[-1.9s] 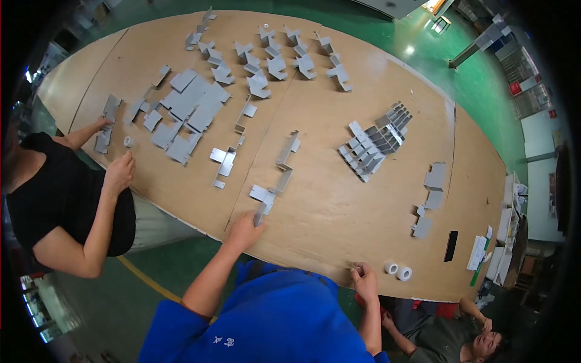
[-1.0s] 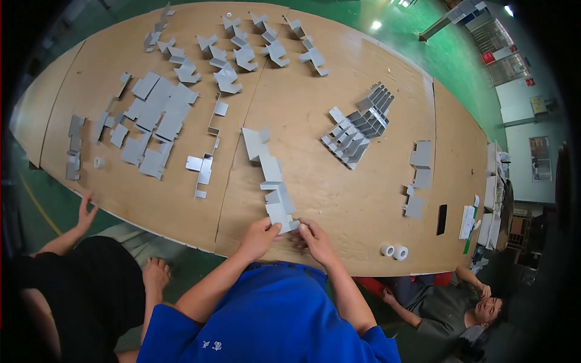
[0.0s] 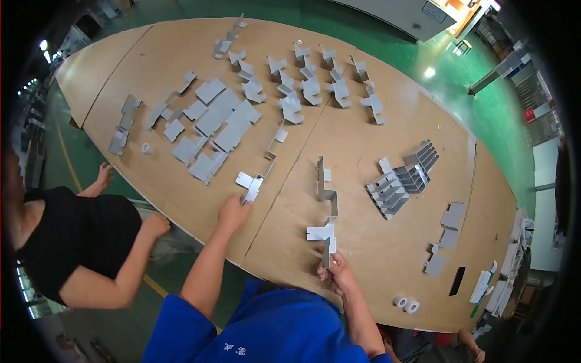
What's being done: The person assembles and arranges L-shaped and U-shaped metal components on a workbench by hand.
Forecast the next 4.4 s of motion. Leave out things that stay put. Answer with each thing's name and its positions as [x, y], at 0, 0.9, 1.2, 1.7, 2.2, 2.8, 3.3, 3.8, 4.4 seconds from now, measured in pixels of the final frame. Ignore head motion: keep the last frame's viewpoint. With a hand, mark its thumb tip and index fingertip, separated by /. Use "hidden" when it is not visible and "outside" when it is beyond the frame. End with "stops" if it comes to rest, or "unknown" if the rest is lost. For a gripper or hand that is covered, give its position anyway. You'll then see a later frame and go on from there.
gray bent metal bracket: [268, 165] [291, 200] [294, 204] [295, 202] [295, 204] [296, 207] [305, 213] [317, 217] [319, 216]
left hand: [246, 200]/[240, 193] [281, 243]/[276, 245] [286, 250]/[279, 238] [292, 249]/[284, 233] [294, 251]/[297, 241] [296, 252]/[299, 240] [302, 261]/[301, 247] [308, 268]/[305, 248] [311, 269]/[310, 251]
right hand: [327, 258]/[322, 254] [328, 264]/[327, 251] [326, 263]/[324, 256] [326, 257]/[323, 256] [319, 258]/[332, 254] [319, 256]/[326, 251] [319, 264]/[319, 252] [319, 269]/[320, 254] [315, 266]/[318, 254]

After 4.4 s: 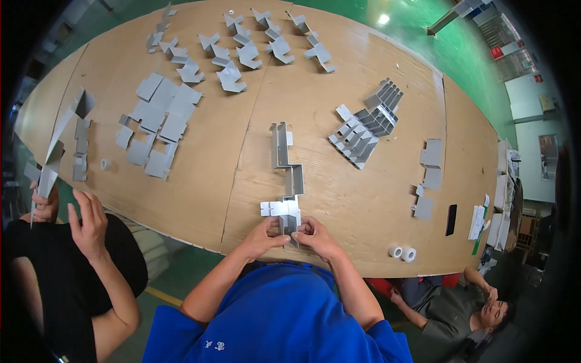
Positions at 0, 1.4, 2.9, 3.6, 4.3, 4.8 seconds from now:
gray bent metal bracket: [172, 129] [172, 129] [175, 129] [190, 146] [372, 185] [332, 174]
left hand: [289, 239]/[285, 220] [293, 231]/[289, 209] [157, 173]/[158, 173] [195, 188]/[203, 183] [310, 245]/[317, 227] [264, 216]/[257, 205]
right hand: [293, 235]/[295, 221] [292, 222]/[296, 209] [313, 218]/[311, 216] [316, 212]/[315, 206] [322, 224]/[334, 203] [319, 221]/[325, 198]

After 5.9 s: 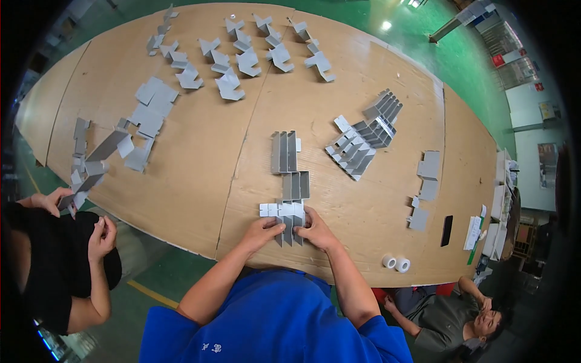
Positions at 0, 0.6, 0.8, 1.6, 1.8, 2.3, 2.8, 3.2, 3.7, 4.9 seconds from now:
gray bent metal bracket: [150, 126] [150, 126] [150, 126] [150, 126] [150, 126] [150, 126] [150, 126] [150, 126] [163, 129] [333, 186]
left hand: [284, 225]/[283, 219] [285, 223]/[281, 221] [284, 222]/[282, 222] [279, 209]/[276, 205] [280, 210]/[278, 204] [278, 209]/[276, 204] [236, 196]/[233, 191] [139, 167]/[134, 173] [169, 160]/[173, 162] [274, 221]/[273, 211]
right hand: [296, 229]/[297, 206] [292, 224]/[306, 205] [291, 222]/[308, 203] [295, 231]/[298, 215] [292, 231]/[298, 216] [293, 231]/[298, 215] [305, 230]/[310, 217] [319, 228]/[319, 222] [313, 231]/[315, 225] [322, 225]/[330, 204]

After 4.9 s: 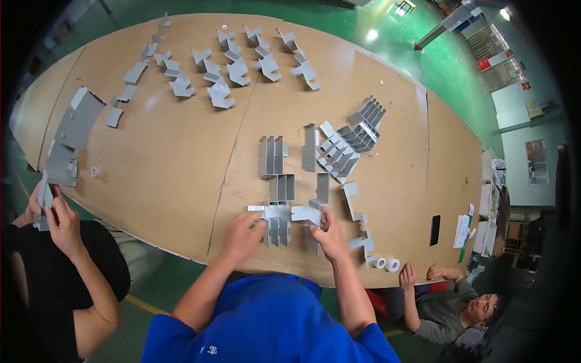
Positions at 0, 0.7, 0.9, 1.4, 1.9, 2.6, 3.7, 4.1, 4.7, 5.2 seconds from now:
gray bent metal bracket: [281, 188] [282, 190] [281, 191] [281, 192] [264, 189] [262, 190] [257, 202] stops
gray bent metal bracket: [273, 188] [273, 190] [273, 191] [273, 191] [256, 188] [253, 189] [249, 202] stops
gray bent metal bracket: [290, 188] [290, 189] [290, 190] [289, 191] [272, 189] [270, 191] [265, 200] stops
gray bent metal bracket: [319, 187] [308, 186] [299, 186] [300, 187] [287, 187] [283, 190] [274, 199] [275, 198] [275, 194] [275, 192]
gray bent metal bracket: [359, 221] [359, 221] [359, 221] [359, 221] [359, 221] [355, 218] [286, 197] stops
left hand: [263, 224]/[261, 214] [258, 195]/[256, 192] [271, 190]/[264, 190] [297, 187]/[284, 189] [278, 173]/[267, 186] [273, 171]/[268, 185] [265, 182]/[264, 195] stops
right hand: [310, 227]/[317, 207] [303, 227]/[304, 209] [293, 226]/[297, 209] [289, 223]/[299, 208] [269, 224]/[282, 207] [356, 234]/[365, 226] [292, 199]/[286, 207] [287, 199]/[283, 207] stops

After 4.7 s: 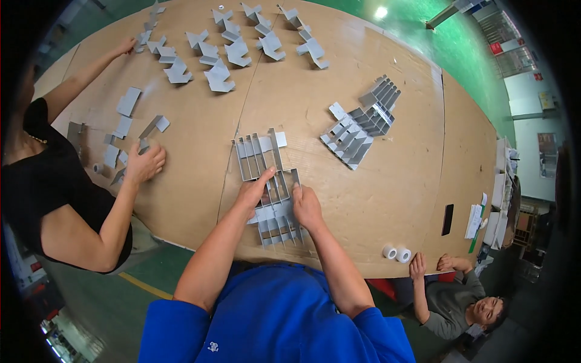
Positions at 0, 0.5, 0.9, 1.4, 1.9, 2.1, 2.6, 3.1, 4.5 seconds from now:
gray bent metal bracket: [265, 189] [266, 188] [266, 188] [266, 189] [268, 181] [289, 192] [300, 237] [279, 228] [339, 282]
gray bent metal bracket: [257, 191] [258, 189] [258, 189] [258, 190] [256, 181] [276, 189] [289, 235] [264, 227] [326, 280]
gray bent metal bracket: [273, 187] [274, 187] [274, 187] [274, 188] [279, 182] [302, 194] [312, 238] [290, 229] [350, 282]
gray bent metal bracket: [281, 185] [282, 185] [282, 186] [282, 186] [290, 183] [315, 196] [323, 240] [303, 231] [361, 282]
gray bent metal bracket: [292, 183] [291, 183] [290, 184] [289, 185] [302, 184] [331, 197] [336, 240] [317, 231] [368, 274]
larger white roll of wrapping film: [403, 255] [403, 255] [403, 255] [403, 255] [403, 255] [403, 255] [403, 255] [403, 255] [440, 240]
left hand: [274, 168]/[273, 179] [274, 169]/[273, 182] [275, 171]/[273, 181] [275, 168]/[273, 175] [292, 195]/[284, 182] [319, 235]/[317, 206] [330, 244]/[340, 220] [313, 250]/[314, 222] [326, 261]/[337, 226]
right hand: [296, 184]/[293, 192] [294, 185]/[295, 194] [293, 188]/[293, 175] [294, 187]/[294, 176] [305, 218]/[316, 183] [329, 243]/[350, 194] [339, 249]/[348, 219] [334, 255]/[350, 214] [434, 227]/[436, 211]

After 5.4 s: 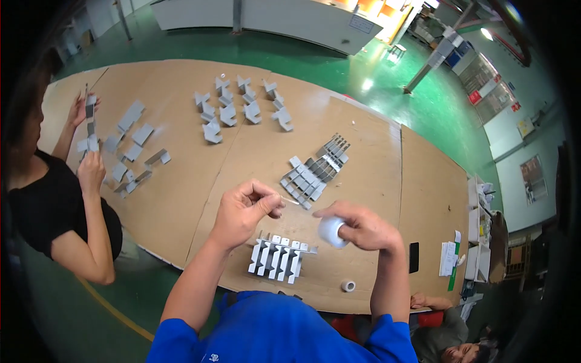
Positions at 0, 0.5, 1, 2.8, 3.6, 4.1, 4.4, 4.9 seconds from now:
nested stack of gray metal brackets: hidden [292, 262] [298, 261] [292, 250] [292, 259] [309, 238] [298, 223] [311, 258]
larger white roll of wrapping film: [333, 231] [305, 224] hidden [302, 283] [313, 215] [322, 219] [307, 272] [339, 222]
left hand: [276, 197]/[275, 199] [234, 242]/[234, 245] [269, 275]/[269, 258] [285, 271]/[298, 243] [283, 275]/[295, 246] [296, 261]/[302, 229] [291, 239]/[288, 212] [302, 274]/[306, 249]
right hand: [341, 232]/[319, 214] [315, 224]/[297, 219] [329, 250]/[314, 244] [296, 280]/[293, 273] [321, 217]/[313, 208] [320, 225]/[313, 223] [296, 275]/[297, 266] [339, 223]/[339, 218]

